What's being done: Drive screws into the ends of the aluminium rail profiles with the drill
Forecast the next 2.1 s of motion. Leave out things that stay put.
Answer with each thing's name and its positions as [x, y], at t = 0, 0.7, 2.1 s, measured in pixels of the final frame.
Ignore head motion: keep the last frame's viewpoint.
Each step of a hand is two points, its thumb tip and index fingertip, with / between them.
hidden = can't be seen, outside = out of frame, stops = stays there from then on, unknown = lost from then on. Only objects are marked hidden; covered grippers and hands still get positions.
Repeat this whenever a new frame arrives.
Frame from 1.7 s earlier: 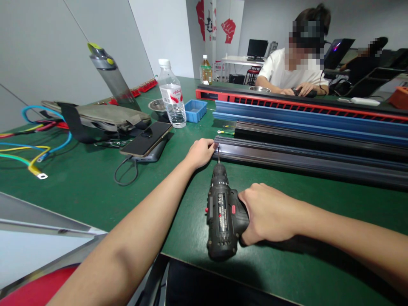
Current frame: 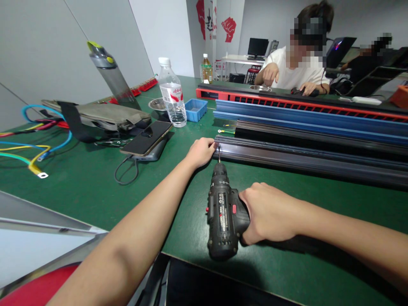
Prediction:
black cordless drill: [224, 214] [222, 214] [227, 230]
silver-grey aluminium rail: [311, 162] [322, 162] [312, 128]
left hand: [216, 144]/[215, 152] [218, 146]/[218, 150] [221, 114]/[214, 118]

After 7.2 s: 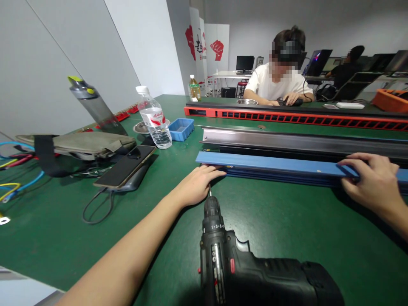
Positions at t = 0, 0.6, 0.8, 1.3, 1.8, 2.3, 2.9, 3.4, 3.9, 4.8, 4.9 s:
black cordless drill: [229, 268] [229, 268] [229, 268] [229, 268] [229, 268] [229, 268] [229, 268] [229, 268] [229, 268] [244, 270] [266, 268]
blue aluminium rail: [300, 171] [302, 173] [298, 172] [301, 173] [296, 175] [303, 173] [302, 168] [306, 167] stops
left hand: [205, 182]/[226, 174] [207, 178]/[217, 173] [207, 177]/[217, 172] [207, 177]/[209, 171] [191, 171]/[194, 168] [192, 170]/[198, 162] [185, 165]/[188, 165] [185, 166]/[188, 165] [186, 166]/[189, 165] [185, 168]/[187, 166] [188, 168]/[190, 165]
right hand: [339, 175]/[334, 169] [230, 188]/[224, 175] [224, 187]/[219, 176] [229, 191]/[221, 184] [250, 174]/[242, 168] [296, 170]/[289, 165] [292, 162]/[290, 160] [299, 160]/[300, 160] [297, 162]/[297, 153] [284, 291]/[243, 256] [304, 279]/[257, 241]

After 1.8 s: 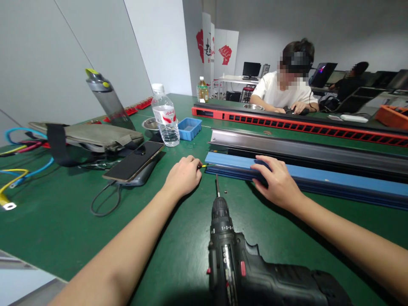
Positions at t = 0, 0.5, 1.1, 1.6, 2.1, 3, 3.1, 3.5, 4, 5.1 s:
black cordless drill: [238, 269] [238, 269] [238, 269] [238, 269] [238, 269] [250, 274] [272, 273] [292, 251] [298, 256] [298, 257]
blue aluminium rail: [307, 180] [311, 179] [309, 175] [313, 174] [314, 173] [318, 175] stops
small metal screw: [225, 192] [225, 192] [225, 192] [225, 192] [225, 192] [225, 192] [225, 191] [224, 187] [223, 182] [226, 183]
left hand: [198, 170]/[200, 168] [199, 170]/[205, 162] [192, 164]/[195, 164] [193, 165]/[195, 164] [194, 165]/[196, 164] [192, 167]/[194, 165] [196, 167]/[197, 164] [227, 192]/[226, 191] [223, 181]/[223, 181] [229, 181]/[226, 183]
right hand: [258, 177]/[251, 170] [303, 176]/[297, 171] [299, 168]/[296, 166] [306, 167]/[307, 167] [304, 168]/[304, 160] [294, 296]/[254, 257] [313, 285]/[267, 244] [313, 250]/[285, 220] [316, 252]/[286, 222] [312, 253]/[286, 222]

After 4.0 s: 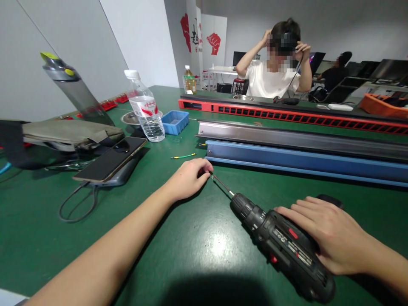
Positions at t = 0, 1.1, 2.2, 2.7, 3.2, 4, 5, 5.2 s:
blue aluminium rail: [305, 163] [305, 163] [304, 164] [303, 167] [304, 168] [305, 169] [299, 174] [298, 176]
short yellow-green wire: [184, 156] [184, 156] [186, 161] [193, 159] [194, 159] [194, 159] [199, 162] [200, 162]
left hand: [211, 175]/[211, 176] [217, 175]/[215, 178] [182, 160]/[185, 162] [190, 159]/[191, 162] [193, 158]/[195, 162] [195, 159]/[195, 168] [199, 161]/[200, 164] [199, 161]/[200, 164]
right hand: [304, 240]/[275, 213] [301, 240]/[275, 213] [321, 159]/[323, 156] [324, 163]/[323, 160] [319, 164]/[318, 158] [319, 164]/[318, 158] unknown

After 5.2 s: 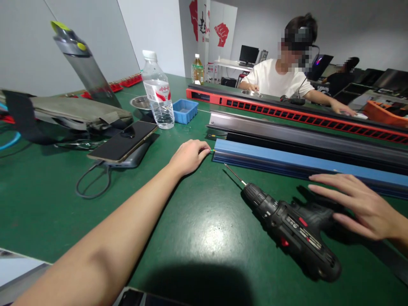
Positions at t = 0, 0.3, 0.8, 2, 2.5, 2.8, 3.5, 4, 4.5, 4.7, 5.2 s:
black cordless drill: [295, 229] [286, 226] [263, 213] [259, 214] [254, 216] [242, 220] [217, 238] [216, 238] [215, 235] stops
blue aluminium rail: [310, 167] [310, 167] [310, 167] [310, 167] [310, 167] [310, 167] [310, 169] [306, 169] [318, 173] [322, 174] [317, 172]
small metal screw: [225, 164] [220, 164] [218, 151] [218, 152] [219, 151] [219, 151] [213, 157] stops
right hand: [327, 220]/[307, 192] [305, 228]/[285, 198] [281, 216]/[272, 190] [279, 220]/[269, 192] [276, 221]/[267, 195] [265, 231]/[259, 199] [237, 259]/[241, 240] [239, 262]/[243, 244] [239, 260]/[245, 245] [238, 262]/[242, 242] [237, 269]/[238, 246]

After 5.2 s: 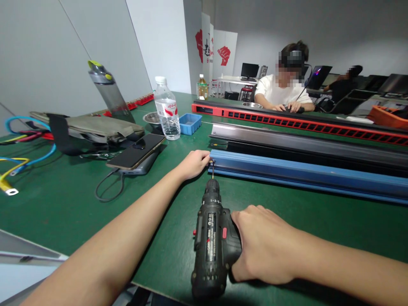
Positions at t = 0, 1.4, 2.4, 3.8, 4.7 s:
right hand: [235, 272]/[238, 250] [234, 273]/[240, 250] [234, 272]/[243, 256] [233, 272]/[241, 253] [234, 273]/[241, 254]

